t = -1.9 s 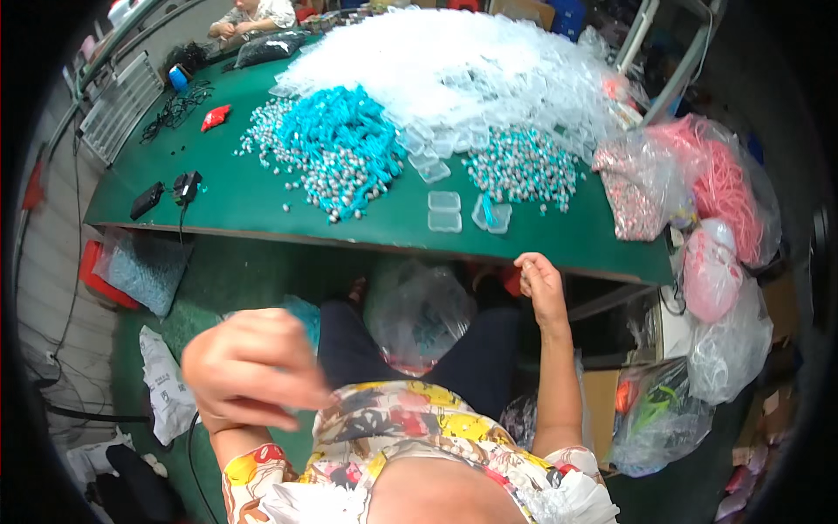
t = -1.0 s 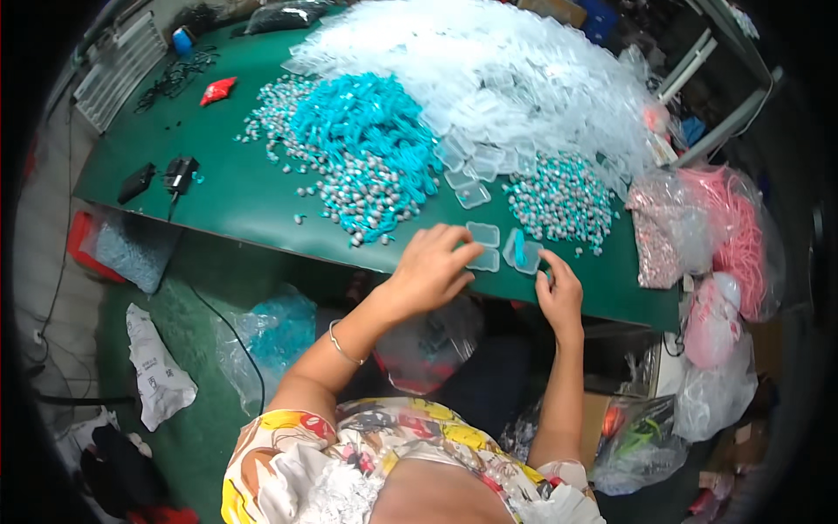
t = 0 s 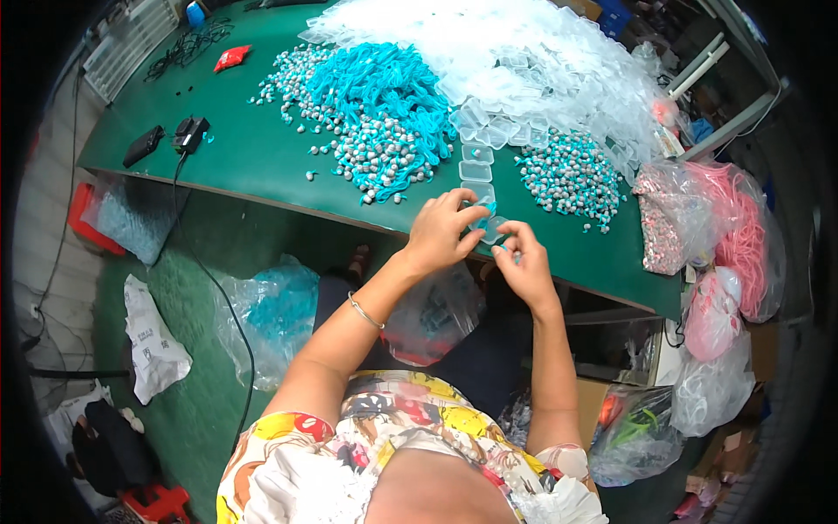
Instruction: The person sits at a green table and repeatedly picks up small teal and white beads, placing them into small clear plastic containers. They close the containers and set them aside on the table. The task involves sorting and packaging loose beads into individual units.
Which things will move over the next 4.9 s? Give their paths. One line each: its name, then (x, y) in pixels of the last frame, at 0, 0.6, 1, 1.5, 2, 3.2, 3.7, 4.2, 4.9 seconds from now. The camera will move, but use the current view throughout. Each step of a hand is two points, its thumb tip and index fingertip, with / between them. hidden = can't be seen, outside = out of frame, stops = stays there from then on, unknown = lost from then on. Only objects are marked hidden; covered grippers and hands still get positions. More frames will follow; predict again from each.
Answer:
teal cord bundle: (483, 219) (498, 223) (499, 225) (495, 225) (502, 227) (499, 233) stops
left hand: (479, 234)/(485, 215) (484, 236)/(489, 217) (480, 232)/(484, 222) (477, 234)/(484, 222) (478, 235)/(489, 226) (477, 236)/(488, 229) (485, 245)/(487, 227) (491, 255)/(492, 225) (487, 254)/(492, 227)
right hand: (494, 250)/(500, 235) (505, 238)/(508, 227) (503, 240)/(503, 230) (497, 240)/(494, 234) (529, 246)/(519, 234) (502, 245)/(506, 240) (502, 245)/(503, 238) (513, 237)/(510, 227) (514, 221)/(510, 201)

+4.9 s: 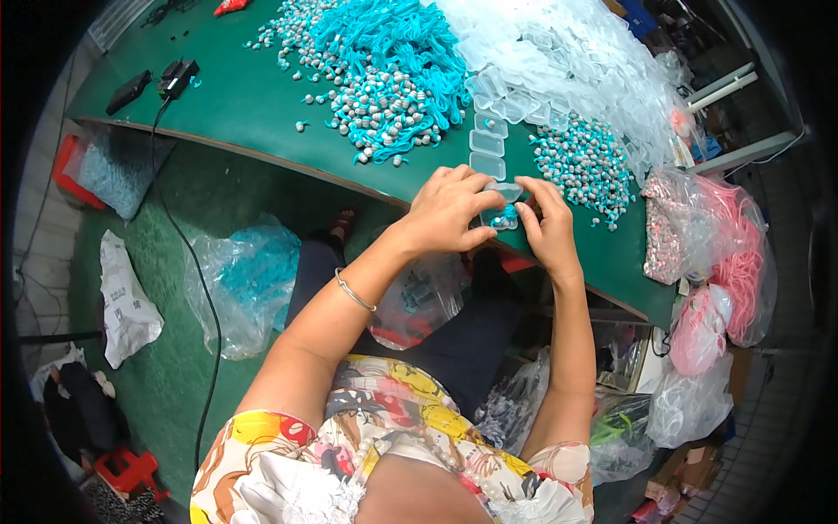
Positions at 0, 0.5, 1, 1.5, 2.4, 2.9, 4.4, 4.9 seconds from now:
clear hinged plastic container: (503, 207) (500, 207) (498, 211) (496, 213) (493, 217) (494, 218) (485, 231) (466, 255)
left hand: (489, 235)/(498, 207) (486, 228)/(496, 207) (482, 222)/(490, 208) (478, 220)/(484, 204) (484, 230)/(499, 193) (484, 236)/(499, 194) (469, 239)/(482, 215) (462, 261)/(460, 246)
right hand: (522, 204)/(522, 182) (515, 213)/(517, 197) (515, 208)/(516, 194) (510, 213)/(510, 194) (525, 224)/(528, 211) (507, 239)/(507, 218) (485, 242)/(496, 223) (508, 211)/(507, 196)

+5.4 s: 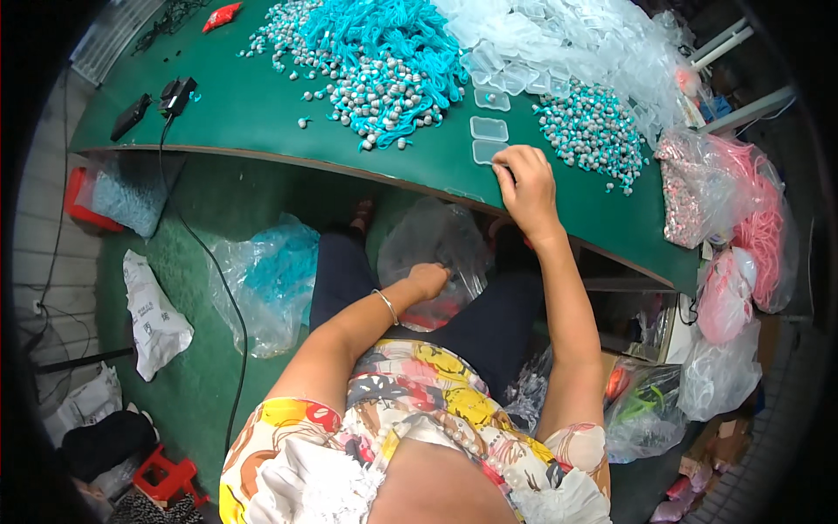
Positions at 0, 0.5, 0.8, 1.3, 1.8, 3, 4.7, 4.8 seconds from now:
left hand: (442, 284)/(441, 279) (439, 214)/(439, 207) (405, 149)/(401, 142) (410, 151)/(412, 142) (467, 162)/(470, 152) (483, 175)/(479, 148) (480, 181)/(476, 148) (480, 181)/(477, 147)
right hand: (496, 167)/(499, 162) (499, 168)/(499, 162) (502, 168)/(501, 162) (531, 131)/(534, 127) (537, 118)/(533, 109) (505, 136)/(500, 127) (501, 166)/(497, 157) (503, 168)/(496, 157)

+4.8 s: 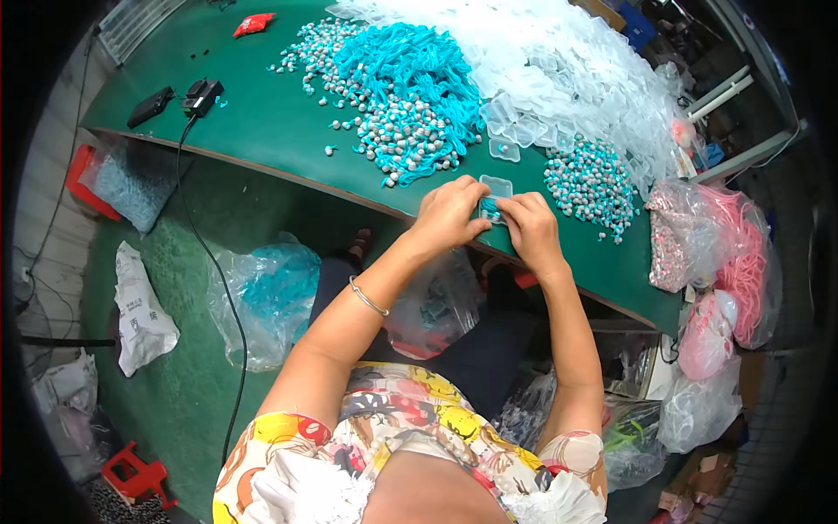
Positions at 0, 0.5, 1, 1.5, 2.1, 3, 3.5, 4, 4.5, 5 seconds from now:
clear hinged plastic container: (495, 199) (496, 202) (494, 202) (492, 204) (484, 216) (445, 306) hidden hidden hidden hidden
clear hinged plastic container: (504, 141) (504, 141) (504, 141) (504, 141) (504, 141) (499, 178) (494, 196) stops
teal and white bead: (504, 148) (504, 148) (504, 148) (504, 148) (504, 148) (501, 186) (497, 204) hidden hidden hidden
left hand: (485, 224)/(485, 192) (486, 225)/(485, 194) (485, 223)/(484, 194) (483, 225)/(483, 181) (481, 213)/(476, 206) (450, 318)/(448, 309) (466, 201)/(469, 191) (447, 163)/(453, 160) (463, 186)/(462, 176) (478, 209)/(474, 200)
right hand: (507, 213)/(502, 203) (519, 204)/(519, 199) (517, 218)/(513, 207) (505, 197)/(512, 185) (488, 225)/(491, 211) (504, 202)/(510, 199) (499, 212)/(506, 207) (504, 206)/(506, 201) (505, 208)/(508, 203) (494, 214)/(497, 210)

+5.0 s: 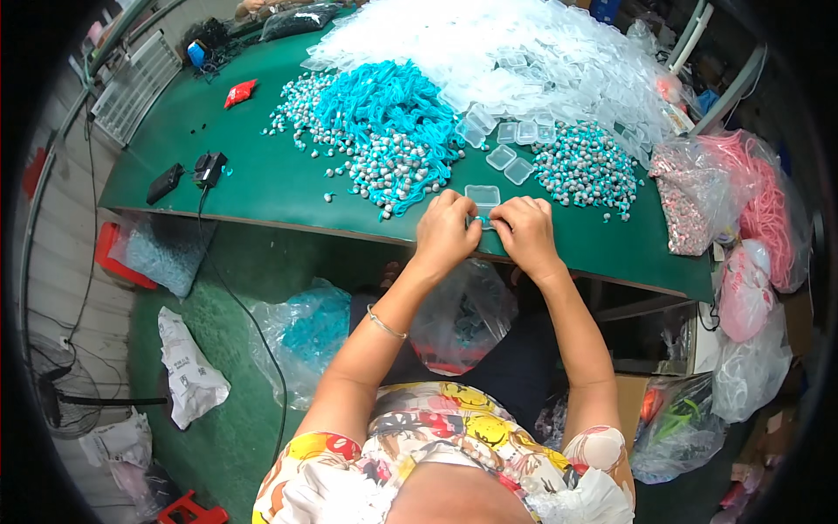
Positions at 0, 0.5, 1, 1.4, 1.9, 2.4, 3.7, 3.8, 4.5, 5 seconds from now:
clear hinged plastic container: (482, 207) (483, 208) (483, 209) (486, 214) (484, 209) (481, 209) (487, 224) (484, 226) (485, 308) hidden
clear hinged plastic container: (509, 164) (509, 164) (509, 164) (509, 164) (509, 164) (509, 164) (509, 164) (509, 164) (488, 185) (488, 188)
teal cord bundle: hidden hidden hidden (452, 168) (486, 195) (480, 217) (487, 224) hidden hidden hidden
left hand: (477, 221)/(471, 213) (479, 224)/(473, 198) (481, 233)/(474, 203) (483, 234)/(474, 205) (482, 233)/(473, 205) (482, 235)/(472, 205) (482, 228)/(473, 220) (478, 227)/(471, 220) (487, 310)/(478, 303) (382, 219)/(373, 208)
right hand: (494, 222)/(495, 218) (501, 213)/(499, 210) (485, 187)/(484, 180) (452, 173)/(454, 163) (501, 200)/(496, 191) (496, 215)/(491, 210) (494, 229)/(492, 214) (490, 232)/(489, 221) (496, 211)/(494, 201) (493, 213)/(493, 203)

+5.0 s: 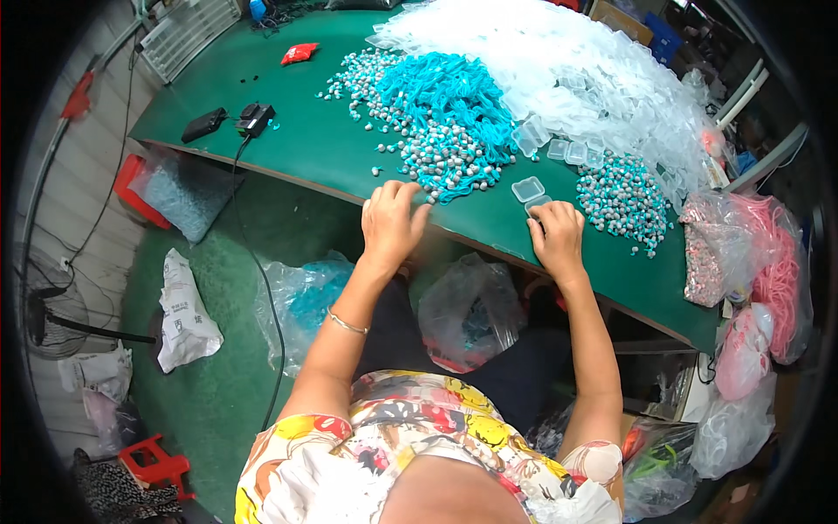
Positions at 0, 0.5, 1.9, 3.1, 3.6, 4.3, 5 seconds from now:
clear hinged plastic container: (533, 198) (529, 209) (521, 218) (520, 233) (521, 223) (521, 224) (526, 235)
teal cord bundle: hidden hidden hidden (491, 174) (535, 208) (523, 232) (524, 241)
left hand: (424, 204)/(419, 192) (470, 221)/(468, 214) (513, 222)/(514, 216) (517, 249)/(516, 222) (515, 249)/(514, 219) (515, 248)/(513, 222) (516, 247)/(522, 213)
right hand: (530, 223)/(532, 213) (520, 231)/(525, 223) (536, 235)/(536, 230) (497, 176)/(496, 166) (545, 218)/(546, 207) (540, 218)/(534, 206) (543, 241)/(539, 223)

